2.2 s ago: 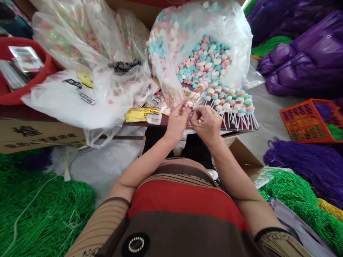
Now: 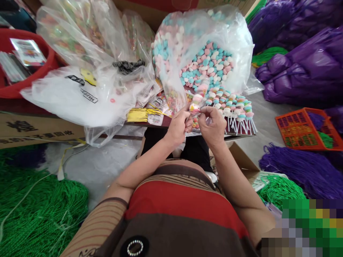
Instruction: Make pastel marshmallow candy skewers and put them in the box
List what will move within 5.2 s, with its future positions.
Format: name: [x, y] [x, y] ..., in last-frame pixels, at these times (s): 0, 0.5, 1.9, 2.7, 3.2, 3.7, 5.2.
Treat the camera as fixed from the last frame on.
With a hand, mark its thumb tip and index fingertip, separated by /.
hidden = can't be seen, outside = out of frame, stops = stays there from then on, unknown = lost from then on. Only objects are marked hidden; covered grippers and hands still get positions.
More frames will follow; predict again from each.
marshmallow skewer in printed wrapper: [198, 99] [196, 100] [197, 97] [194, 101] [195, 102] [187, 95] [177, 113]
left hand: [192, 115]/[196, 111] [194, 115]/[197, 105] [196, 110]/[195, 114] [195, 113]/[190, 117] [195, 115]/[197, 112] unknown
right hand: [203, 114]/[200, 111] [199, 111]/[195, 111] [201, 111]/[196, 110] [198, 113]/[197, 106] [196, 110]/[192, 109] [195, 104]/[193, 99] [194, 124]/[191, 134]

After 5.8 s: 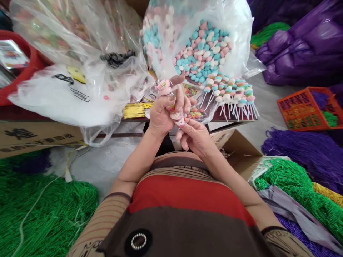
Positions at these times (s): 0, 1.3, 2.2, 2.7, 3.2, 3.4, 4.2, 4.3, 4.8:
marshmallow skewer in printed wrapper: [171, 104] [178, 107] [187, 106] [187, 106] [189, 108] [189, 104] [182, 106] [187, 101] [190, 87]
left hand: [173, 83]/[183, 73] [172, 89]/[174, 81] [180, 80]/[182, 86] [187, 80]/[194, 85] [191, 85]/[195, 88] [187, 81]/[194, 81] [172, 78]/[178, 79] [177, 76]/[183, 81] [205, 97]/[198, 102]
right hand: [181, 123]/[178, 126] [193, 119]/[194, 121] [202, 123]/[200, 130] [193, 120]/[188, 118] [191, 121]/[189, 115] [194, 119]/[189, 117] [190, 119]/[184, 123] [196, 116]/[189, 125] [197, 117]/[191, 125]

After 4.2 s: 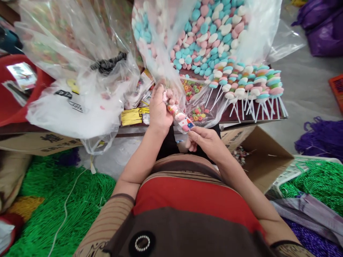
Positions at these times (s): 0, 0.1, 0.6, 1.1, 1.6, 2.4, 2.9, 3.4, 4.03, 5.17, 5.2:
marshmallow skewer in printed wrapper: [176, 113] [180, 107] [183, 91] [194, 92] [186, 93] [205, 104] [172, 98] [121, 92] [127, 93] [149, 91] [149, 91]
gold twist tie: hidden hidden hidden hidden hidden hidden hidden [152, 109] [155, 102] [149, 108] [150, 108]
left hand: [163, 81]/[169, 82] [167, 79]/[174, 83] [199, 104]/[195, 107] [198, 112]/[198, 118] [201, 104]/[194, 114] [202, 122]/[194, 128] [166, 112]/[163, 119] [124, 99]/[133, 110] [130, 101]/[136, 111] [148, 104]/[152, 109] [148, 104]/[152, 110]
right hand: [185, 128]/[181, 130] [190, 125]/[186, 133] [192, 127]/[189, 132] [191, 126]/[190, 134] [187, 129]/[187, 136] [187, 102]/[191, 106] [159, 100]/[163, 99] [156, 109]/[157, 111] [152, 105]/[157, 106] [151, 107]/[151, 110] [151, 107]/[151, 110]

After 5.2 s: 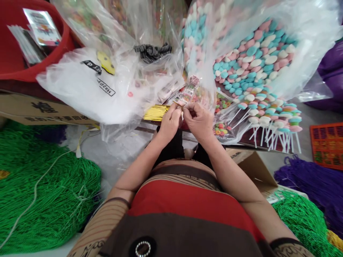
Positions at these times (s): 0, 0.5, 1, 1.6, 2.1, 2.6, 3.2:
marshmallow skewer in printed wrapper: [188, 91] [177, 83] [190, 89] [226, 105] [210, 103] [213, 132] [215, 146]
gold twist tie: [182, 109] [179, 105] [182, 108] [205, 123] [202, 121] hidden hidden
left hand: [180, 104]/[182, 111] [168, 94]/[170, 106] unknown
right hand: [184, 108]/[182, 112] [185, 109]/[182, 110] [184, 109]/[184, 112] [204, 120]/[197, 120] [205, 119]/[202, 122] [212, 109]/[210, 115] [218, 124]/[215, 127]

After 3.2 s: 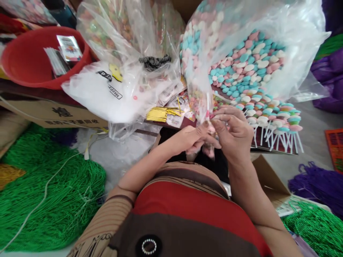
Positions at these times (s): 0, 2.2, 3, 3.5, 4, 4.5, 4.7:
clear printed candy wrapper: hidden [187, 102] [202, 98] [197, 96] [192, 98] [209, 111] [223, 120]
left hand: [206, 115]/[211, 146] [187, 94]/[187, 97] [183, 86]/[190, 84] [148, 81]/[198, 90] [192, 98]/[185, 85] [207, 101]/[199, 112] [210, 106]/[201, 115]
right hand: [211, 120]/[208, 123] [197, 97]/[192, 104] [213, 94]/[212, 100] [205, 95]/[205, 100] [205, 98]/[205, 107] [243, 103]/[220, 111] [247, 106]/[219, 105]

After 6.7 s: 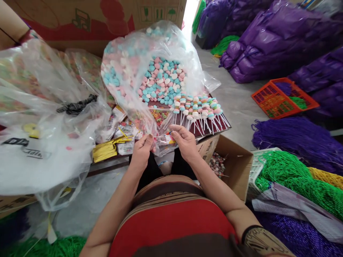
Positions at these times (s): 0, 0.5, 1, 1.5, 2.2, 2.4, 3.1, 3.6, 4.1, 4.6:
clear printed candy wrapper: [162, 138] [161, 138] [166, 136] [151, 126] [146, 128] [146, 131] [162, 136] [163, 141] [144, 131] [149, 136]
pastel marshmallow skewer with blue top: hidden hidden hidden [214, 110] [203, 108] [195, 126] [189, 111] [186, 123] [181, 124] [175, 135]
left hand: [152, 133]/[152, 145] [154, 134]/[154, 143] [157, 130]/[158, 136] [148, 124]/[148, 134] [138, 123]/[142, 134] [134, 126]/[140, 135] [151, 131]/[152, 138] [153, 134]/[153, 144] [128, 122]/[136, 140] [135, 122]/[140, 140]
right hand: [170, 131]/[167, 126] [167, 135]/[166, 132] [178, 129]/[179, 136] [201, 120]/[204, 122] [204, 128]/[203, 129] [198, 140]/[197, 143] [178, 129]/[175, 132] [170, 133]/[176, 143] [184, 141]/[181, 144] [190, 143]/[186, 144]

